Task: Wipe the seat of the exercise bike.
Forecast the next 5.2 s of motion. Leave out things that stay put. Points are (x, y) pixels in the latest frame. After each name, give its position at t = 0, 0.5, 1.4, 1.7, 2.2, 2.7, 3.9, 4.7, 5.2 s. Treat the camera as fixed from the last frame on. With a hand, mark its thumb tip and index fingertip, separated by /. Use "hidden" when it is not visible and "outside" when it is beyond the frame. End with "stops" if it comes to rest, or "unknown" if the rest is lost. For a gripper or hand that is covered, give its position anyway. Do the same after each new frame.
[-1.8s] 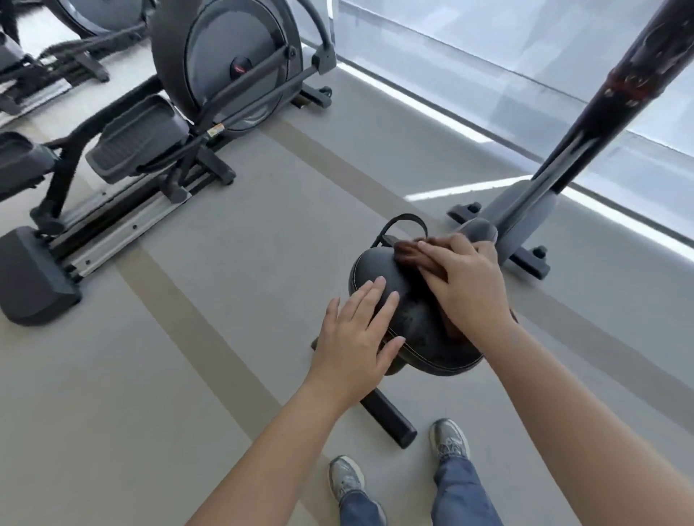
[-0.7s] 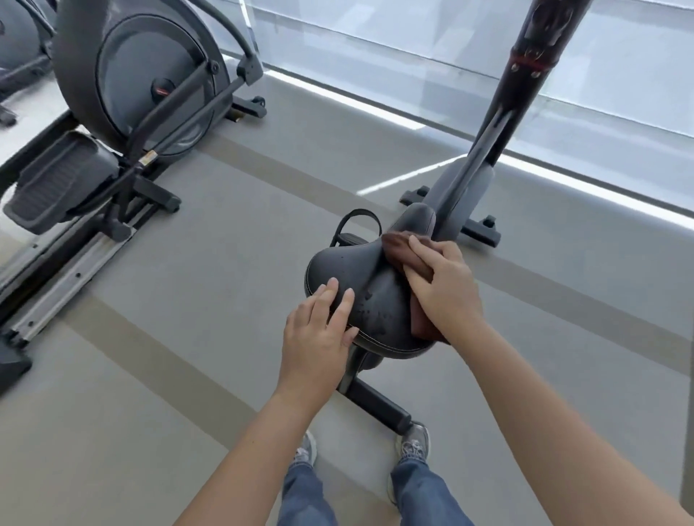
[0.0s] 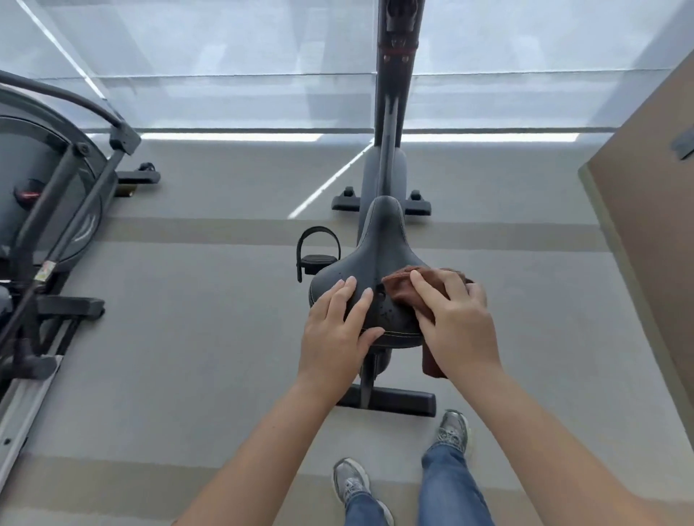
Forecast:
brown rag: (423, 302) (395, 222) (424, 305) (409, 282) (381, 285) (353, 297) (373, 299) (447, 270) (433, 253)
left hand: (373, 331)/(361, 294) (376, 322)/(360, 290) (367, 331)/(364, 297) (330, 324)/(335, 295) (317, 311)/(325, 294) (276, 317)/(280, 295) (309, 322)/(318, 300) (394, 325)/(404, 261) (397, 328)/(406, 265)
right hand: (419, 306)/(414, 276) (383, 202)/(374, 185) (419, 312)/(427, 281) (383, 270)/(395, 246) (364, 266)/(374, 247) (322, 305)/(332, 281) (365, 277)/(373, 256) (419, 239)/(411, 227) (412, 231)/(402, 208)

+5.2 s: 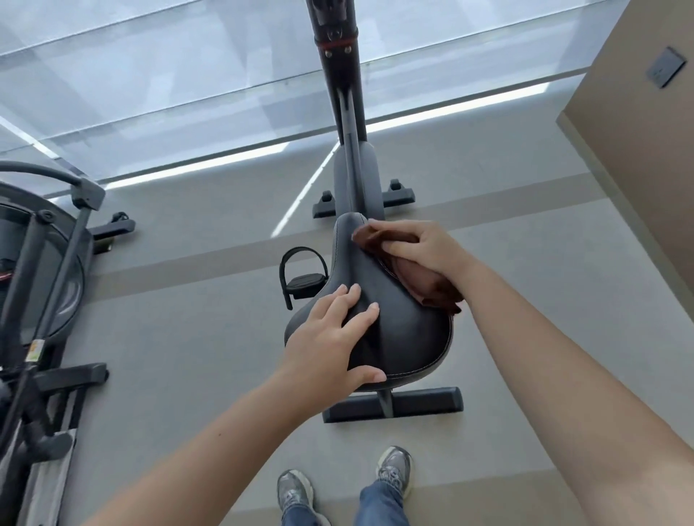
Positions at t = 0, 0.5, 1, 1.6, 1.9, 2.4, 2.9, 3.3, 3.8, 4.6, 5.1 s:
brown rag: (412, 269) (431, 286) (449, 350) (388, 377) (365, 379) (307, 366) (298, 355) (304, 367) (294, 323) (325, 350) (354, 323)
left hand: (388, 368)/(383, 294) (388, 365)/(384, 293) (379, 371)/(384, 297) (335, 362)/(379, 304) (327, 357)/(364, 308) (311, 336)/(351, 316) (312, 331)/(351, 317) (312, 310)/(351, 318) (347, 274)/(350, 298) (330, 268)/(344, 296) (326, 219)/(343, 233)
right hand: (383, 250)/(367, 226) (390, 271)/(372, 251) (442, 300)/(447, 274) (415, 344)/(447, 334) (380, 353)/(414, 344) (334, 359)/(360, 358) (320, 354)/(342, 377) (332, 382)/(355, 403) (302, 333)/(289, 368) (355, 331)/(379, 343) (345, 268)/(362, 256)

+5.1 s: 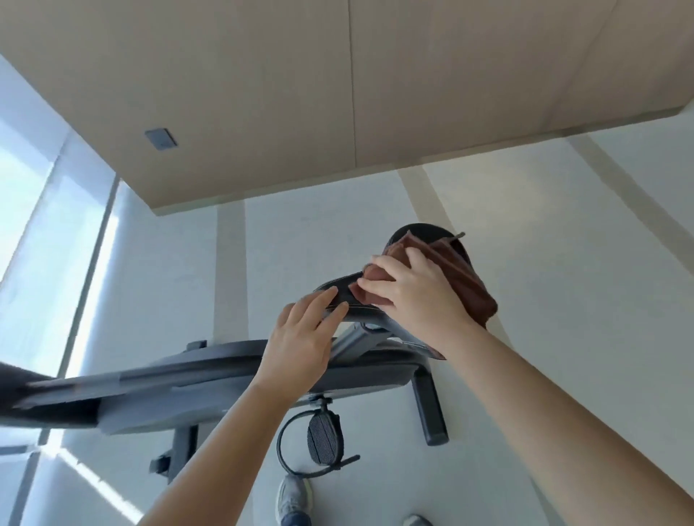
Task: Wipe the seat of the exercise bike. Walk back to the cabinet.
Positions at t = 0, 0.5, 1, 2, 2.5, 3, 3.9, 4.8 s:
brown rag: (436, 278) (373, 287) (442, 306) outside hidden hidden hidden hidden
left hand: (315, 329)/(337, 307) (290, 354)/(300, 319) (345, 343)/(343, 308) outside unknown
right hand: (378, 297)/(367, 282) (329, 311)/(306, 296) (437, 331)/(415, 303) outside unknown

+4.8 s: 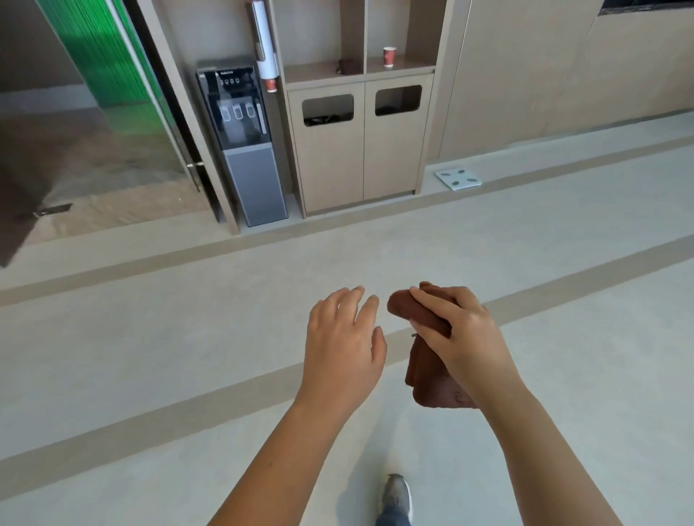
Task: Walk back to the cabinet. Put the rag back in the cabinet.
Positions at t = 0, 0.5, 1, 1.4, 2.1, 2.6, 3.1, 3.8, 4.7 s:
brown rag: (434, 347) (425, 176) (381, 98) (368, 72) (283, 40) (224, 2) outside outside outside
left hand: (372, 333)/(370, 305) (392, 178)/(387, 164) (359, 100)/(356, 89) (350, 72)/(347, 63) (264, 45)/(259, 35) (206, 2)/outside outside outside outside
right hand: (413, 321)/(408, 288) (412, 164)/(408, 149) (373, 89)/(371, 79) (360, 65)/(357, 57) (273, 35)/(267, 26) outside outside outside outside

